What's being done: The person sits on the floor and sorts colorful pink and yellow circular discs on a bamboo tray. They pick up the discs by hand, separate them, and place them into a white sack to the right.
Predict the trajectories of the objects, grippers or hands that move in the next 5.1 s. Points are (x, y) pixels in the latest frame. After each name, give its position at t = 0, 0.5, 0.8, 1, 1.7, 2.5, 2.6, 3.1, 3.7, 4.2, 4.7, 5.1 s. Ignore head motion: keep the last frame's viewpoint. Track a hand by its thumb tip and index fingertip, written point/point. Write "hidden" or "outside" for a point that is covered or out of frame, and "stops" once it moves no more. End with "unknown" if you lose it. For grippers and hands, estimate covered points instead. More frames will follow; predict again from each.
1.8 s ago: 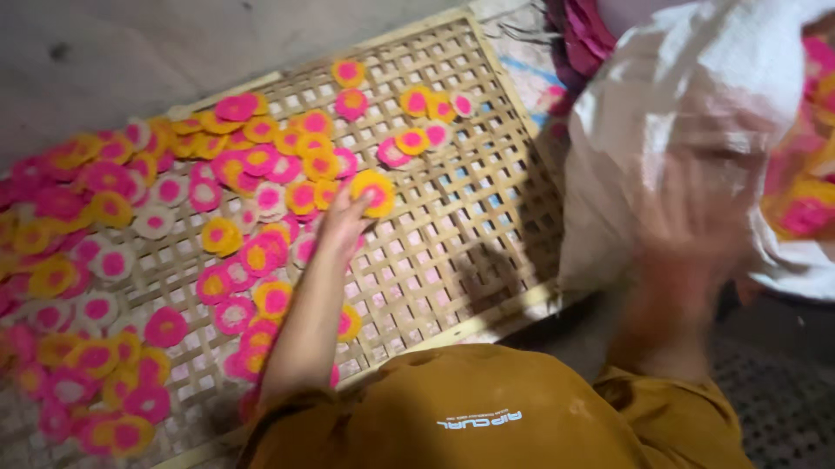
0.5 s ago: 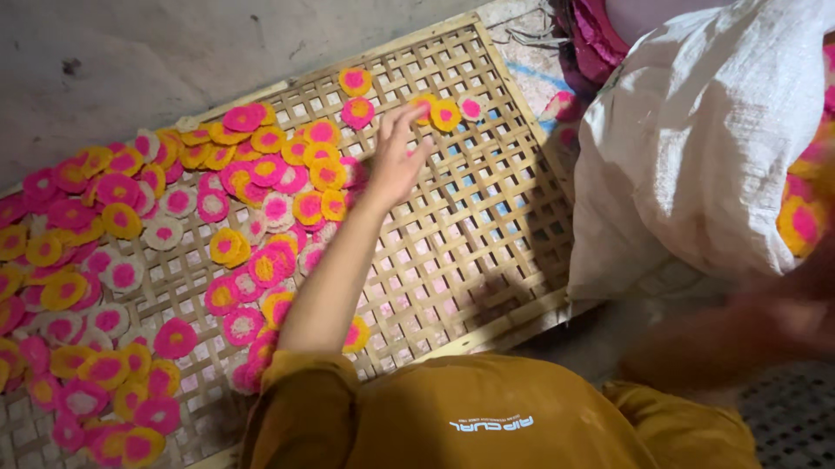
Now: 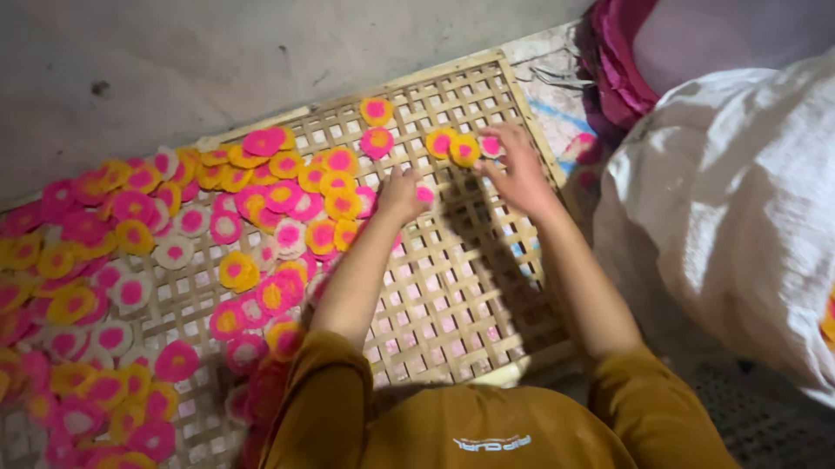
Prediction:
small bunch of yellow and white discs: (465, 149) (477, 139) (432, 151) (433, 150) hidden hidden hidden hidden hidden hidden hidden hidden
white and pink discs: (423, 195) (377, 149) (373, 150) (386, 156) hidden hidden hidden hidden hidden hidden hidden hidden
stack of pink and yellow discs: hidden hidden hidden hidden (375, 251) (375, 201) (364, 203) (414, 229) (427, 252) (440, 261) hidden hidden
left hand: (424, 204)/(415, 180) (380, 148)/(369, 136) (379, 148)/(365, 128) (389, 150)/(379, 142) (347, 243)/(325, 214) (366, 284)/(344, 252) (366, 284)/(342, 249) (347, 277)/(343, 251) (349, 255)/(342, 225) (396, 267)/(401, 239) (367, 310)/(330, 266) (382, 294)/(363, 266)
right hand: (477, 173)/(485, 134) (463, 147)/(474, 125) (427, 157)/(444, 135) (433, 154)/(429, 146) (686, 388)/(706, 347) (365, 204)/(367, 182) (361, 213)/(365, 193) (417, 228)/(411, 215) (436, 253)/(424, 237) (454, 270)/(452, 234) unknown

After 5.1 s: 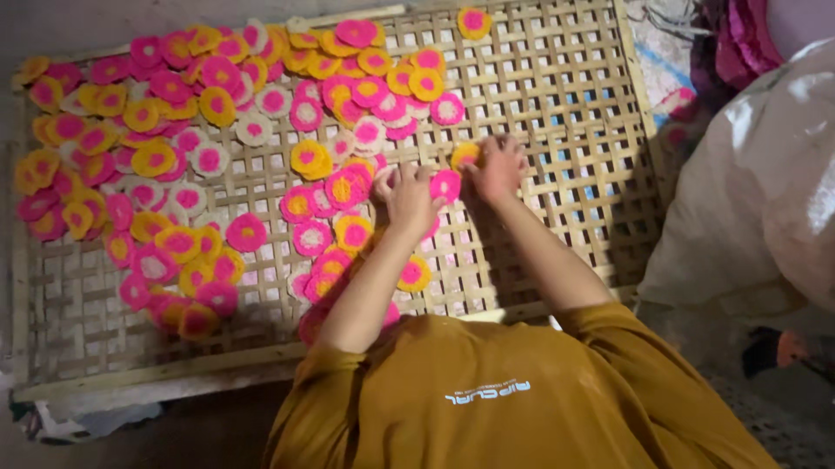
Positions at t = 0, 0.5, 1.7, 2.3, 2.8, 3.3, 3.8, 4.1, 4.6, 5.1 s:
yellow disc with pink center: (466, 158) (463, 97) hidden hidden hidden hidden hidden hidden hidden hidden
pink discs with pale centers: (445, 186) (412, 164) hidden hidden hidden hidden hidden hidden hidden hidden
bunch of white and pink discs: hidden hidden (389, 175) (409, 187) (437, 189) (602, 200) hidden hidden hidden hidden
bunch of pink and orange discs: (347, 186) (347, 186) (347, 186) (354, 164) (361, 175) (581, 184) hidden hidden hidden hidden
stack of yellow discs with pink centers: hidden hidden (397, 265) (397, 265) (397, 265) (397, 265) (397, 265) (397, 265) (382, 234) (372, 239)
pink discs with orange centers: hidden hidden hidden hidden hidden hidden (317, 247) (317, 247) (335, 249) (325, 252)
left hand: (444, 202)/(431, 170) (408, 167)/(401, 151) (351, 211)/(314, 171) (365, 186)/(352, 146) (375, 179)/(356, 155) (481, 237)/(467, 182) (374, 304)/(316, 262) (376, 296)/(318, 256) (353, 272)/(318, 233) (340, 265)/(315, 237)
right hand: (464, 168)/(482, 145) (454, 111)/(462, 92) (625, 180)/(654, 136) (405, 191)/(404, 169) (439, 180)/(430, 171) (638, 196)/(606, 167) (784, 190)/outside (411, 280)/(369, 232) (382, 245)/(383, 224) (381, 248)/(387, 227)

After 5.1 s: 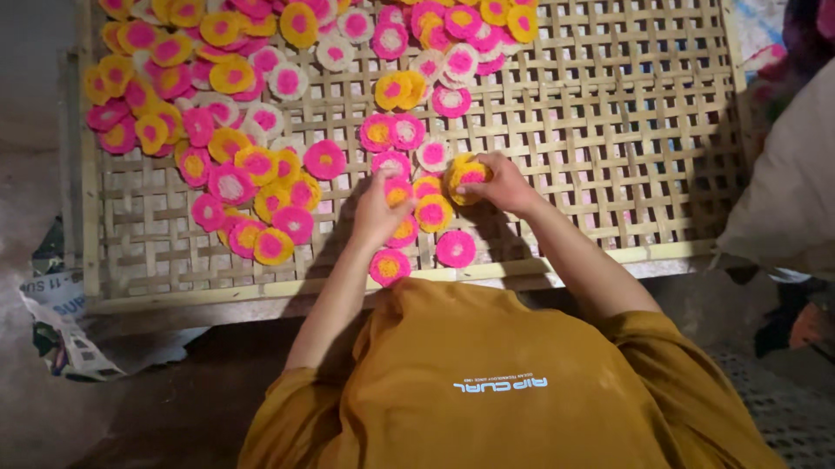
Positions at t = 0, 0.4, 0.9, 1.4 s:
stack of yellow discs with pink centers: (467, 179) (543, 180) (582, 201) (587, 206)
pink discs with orange centers: (397, 193) (412, 195) (430, 199) (523, 182)
left hand: (419, 205)/(396, 173) (456, 233)/(454, 190) (443, 251)/(452, 212) (526, 193)/(526, 154)
right hand: (462, 192)/(467, 172) (543, 179)/(529, 154) (578, 198)/(563, 181) (583, 203)/(564, 182)

